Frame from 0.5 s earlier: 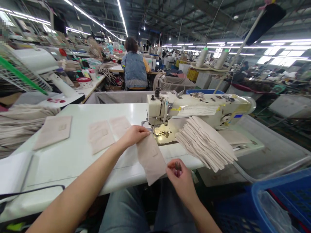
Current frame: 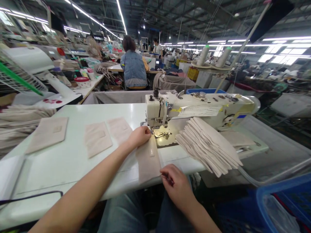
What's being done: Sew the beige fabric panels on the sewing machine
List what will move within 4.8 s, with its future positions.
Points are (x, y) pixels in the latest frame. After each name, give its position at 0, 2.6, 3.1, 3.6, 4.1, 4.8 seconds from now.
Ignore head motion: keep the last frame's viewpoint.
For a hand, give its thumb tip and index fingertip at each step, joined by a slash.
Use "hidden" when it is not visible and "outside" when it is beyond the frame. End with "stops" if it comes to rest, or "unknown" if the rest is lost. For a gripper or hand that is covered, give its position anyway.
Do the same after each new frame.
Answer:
beige fabric panel with patch: (148, 160) (146, 141) (145, 135) (144, 130) (142, 126) (143, 125)
pink thread snips: (168, 178) (159, 161) (157, 152) (157, 152) (159, 154) (160, 154)
left hand: (149, 135)/(148, 137) (153, 165)/(155, 163) (153, 156)/(154, 154) (154, 147)/(153, 146) (152, 139)/(153, 138) (152, 138)/(154, 138)
right hand: (165, 177)/(160, 174) (162, 162)/(154, 159) (160, 153)/(153, 149) (160, 153)/(153, 147) (161, 155)/(155, 150) (162, 156)/(155, 151)

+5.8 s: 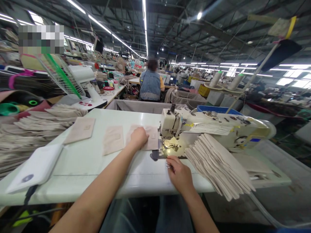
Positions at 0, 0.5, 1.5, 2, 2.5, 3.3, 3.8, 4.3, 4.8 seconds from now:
beige fabric panel with patch: (149, 138) (136, 137) (123, 140) (107, 135) (83, 127) stops
beige fabric panel with patch: hidden hidden hidden hidden (220, 143) (254, 151) (183, 193) (170, 168) (158, 168)
pink thread snips: (170, 167) (170, 168) (173, 171) (172, 170) (229, 162) (305, 179) (214, 173) (210, 175) (179, 194)
left hand: (147, 135)/(144, 133) (132, 133)/(131, 128) (113, 140)/(109, 137) unknown
right hand: (171, 167)/(165, 161) (172, 168)/(165, 163) (170, 169)/(167, 164) (171, 167)/(165, 164) (216, 153)/(213, 150) (269, 159)/(257, 161) (198, 167)/(196, 164) (197, 168)/(195, 172) (173, 189)/(167, 187)

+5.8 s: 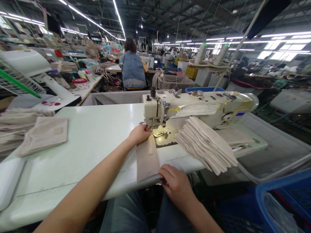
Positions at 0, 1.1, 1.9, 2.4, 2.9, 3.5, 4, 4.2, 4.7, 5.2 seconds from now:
beige fabric panel with patch: (147, 159) (147, 150) (145, 140) (143, 133) (141, 127) (139, 123) (138, 123) (129, 124) (123, 125) (123, 125)
beige fabric panel with patch: hidden hidden hidden hidden hidden (214, 135) (209, 130) (187, 142) (147, 165) (150, 162)
pink thread snips: (163, 181) (160, 179) (157, 162) (156, 154) (159, 155) (199, 156) (232, 143) (204, 159) (156, 189) (183, 163)
left hand: (148, 134)/(147, 136) (152, 181)/(160, 177) (152, 163)/(154, 164) unknown
right hand: (164, 179)/(158, 176) (168, 180)/(156, 170) (162, 162)/(153, 155) (160, 155)/(152, 147) (163, 155)/(155, 150) (192, 148)/(187, 141) (220, 134)/(218, 138) unknown

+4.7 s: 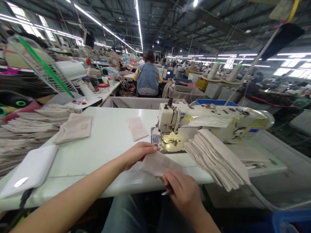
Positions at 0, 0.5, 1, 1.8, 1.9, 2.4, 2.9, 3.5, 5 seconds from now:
beige fabric panel with patch: (160, 166) (161, 164) (158, 164) (157, 160) (157, 160) (158, 158) (157, 150) (157, 144) (154, 129)
pink thread snips: (168, 190) (193, 170) (178, 183) (172, 181) (171, 181) (169, 179) (168, 178) (168, 167) (202, 174)
left hand: (159, 145)/(161, 152) (157, 144)/(158, 144) (159, 140)/(158, 143) (159, 138)/(158, 140) (159, 138)/(158, 139) (155, 133)/(154, 135) (160, 173)/(165, 174) (163, 169)/(162, 172) (162, 145)/(162, 147)
right hand: (167, 178)/(164, 174) (183, 166)/(179, 167) (174, 181)/(169, 178) (176, 184)/(166, 177) (177, 185)/(166, 177) (176, 182)/(165, 176) (173, 181)/(164, 173) (171, 168)/(163, 164) (198, 168)/(191, 161)

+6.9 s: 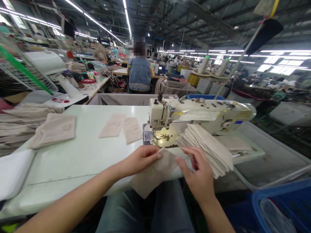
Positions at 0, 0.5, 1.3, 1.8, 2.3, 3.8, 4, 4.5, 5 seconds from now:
beige fabric panel with patch: (155, 172) (162, 160) (158, 175) (154, 177) (153, 178) (150, 161) (152, 161) (149, 161) (149, 159)
pink thread snips: (194, 162) (197, 163) (175, 164) (168, 177) (168, 178) (182, 170) (179, 172) (165, 179) (163, 179)
left hand: (164, 156)/(159, 162) (149, 142)/(147, 145) (159, 151)/(158, 153) (161, 155)/(158, 157) (160, 157)/(158, 159) (146, 138)/(143, 137) (149, 136)/(147, 138) (151, 136)/(149, 139) (152, 135)/(150, 136)
right hand: (176, 158)/(179, 152) (186, 157)/(186, 161) (173, 162)/(167, 165) (164, 161)/(157, 167) (164, 161)/(160, 170) (173, 170)/(172, 172) (169, 171)/(170, 169) (169, 179)/(159, 175) (167, 179)/(160, 178)

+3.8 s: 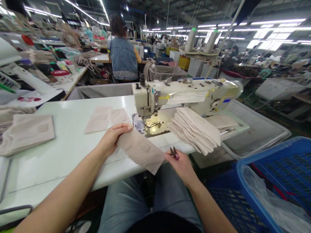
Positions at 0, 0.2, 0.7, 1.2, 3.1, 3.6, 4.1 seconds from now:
beige fabric panel with patch: (141, 151) (144, 151) (142, 151) (142, 148) (139, 137) (138, 132) (136, 127)
pink thread snips: (174, 154) (171, 156) (159, 164) (157, 164) (152, 157) (151, 151) (167, 149)
left hand: (134, 129)/(132, 128) (138, 126)/(137, 129) (141, 126)/(140, 129) (142, 125)/(141, 127) (143, 163)/(151, 161) (145, 154)/(150, 154) (145, 144)/(149, 144)
right hand: (165, 155)/(165, 157) (161, 156)/(162, 155) (162, 164)/(152, 162) (160, 164)/(154, 164) (157, 159)/(149, 157) (155, 152)/(147, 149) (168, 147)/(162, 144)

